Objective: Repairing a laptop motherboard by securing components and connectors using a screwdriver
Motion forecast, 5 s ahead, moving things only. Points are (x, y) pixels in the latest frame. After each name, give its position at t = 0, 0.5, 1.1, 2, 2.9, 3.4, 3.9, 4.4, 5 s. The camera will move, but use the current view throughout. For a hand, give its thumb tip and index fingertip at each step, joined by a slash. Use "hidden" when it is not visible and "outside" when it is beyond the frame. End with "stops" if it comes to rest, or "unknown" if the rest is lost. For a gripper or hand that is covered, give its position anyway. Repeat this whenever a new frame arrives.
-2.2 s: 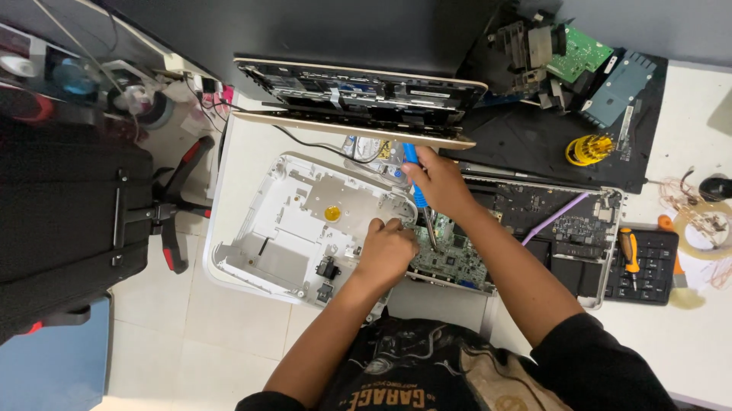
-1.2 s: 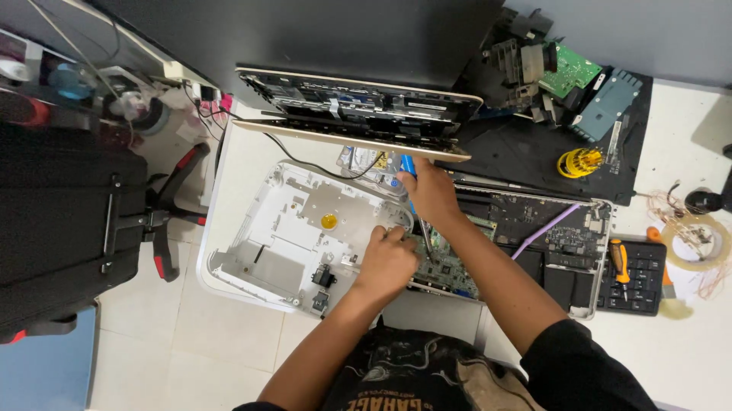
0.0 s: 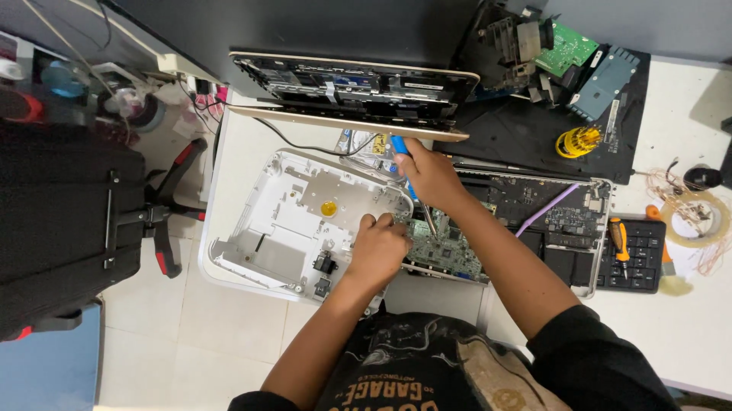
blue-handled soldering iron: (413, 186) (411, 186) (414, 188) (433, 198) (463, 211) (488, 224) (479, 205) (475, 209) (472, 208)
right hand: (397, 157)/(395, 154) (398, 157)/(397, 156) (401, 157)/(401, 156) (429, 180)/(433, 171) (458, 214)/(473, 196) (487, 218)/(495, 209) (493, 185)/(494, 185) (488, 192)/(492, 190) (488, 189)/(488, 187)

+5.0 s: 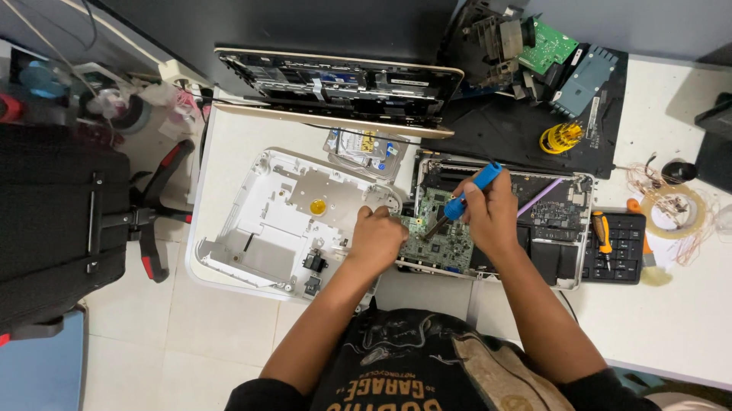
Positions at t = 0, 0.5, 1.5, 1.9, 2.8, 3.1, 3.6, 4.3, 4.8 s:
blue-handled soldering iron: (460, 203) (460, 196) (456, 188) stops
right hand: (475, 184)/(475, 182) (474, 176)/(472, 174) (470, 159)/(473, 156) (463, 157)/(472, 154) (468, 154)/(467, 154) (470, 156)/(469, 155) stops

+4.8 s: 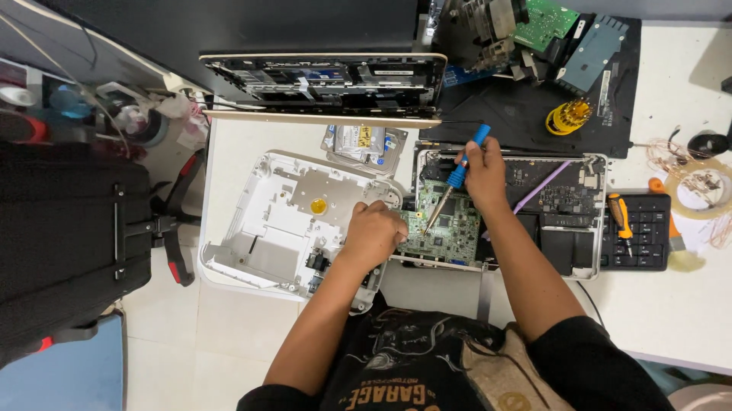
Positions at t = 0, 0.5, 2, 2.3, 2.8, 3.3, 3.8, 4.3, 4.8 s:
left hand: (402, 238)/(397, 239) (402, 235)/(402, 235) (407, 236)/(409, 239) (403, 234)/(405, 234) (403, 229)/(405, 237) (407, 228)/(405, 235) (413, 225)/(412, 232) (420, 227)/(419, 234) (423, 228)/(421, 235)

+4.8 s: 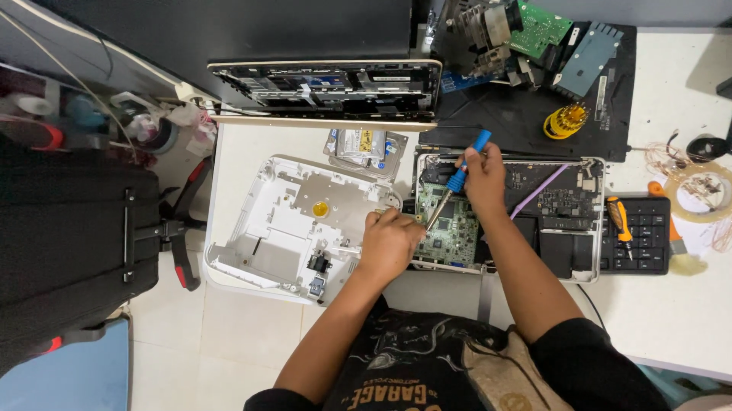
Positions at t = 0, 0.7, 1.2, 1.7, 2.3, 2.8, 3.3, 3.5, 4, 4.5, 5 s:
left hand: (421, 230)/(419, 236) (408, 228)/(409, 228) stops

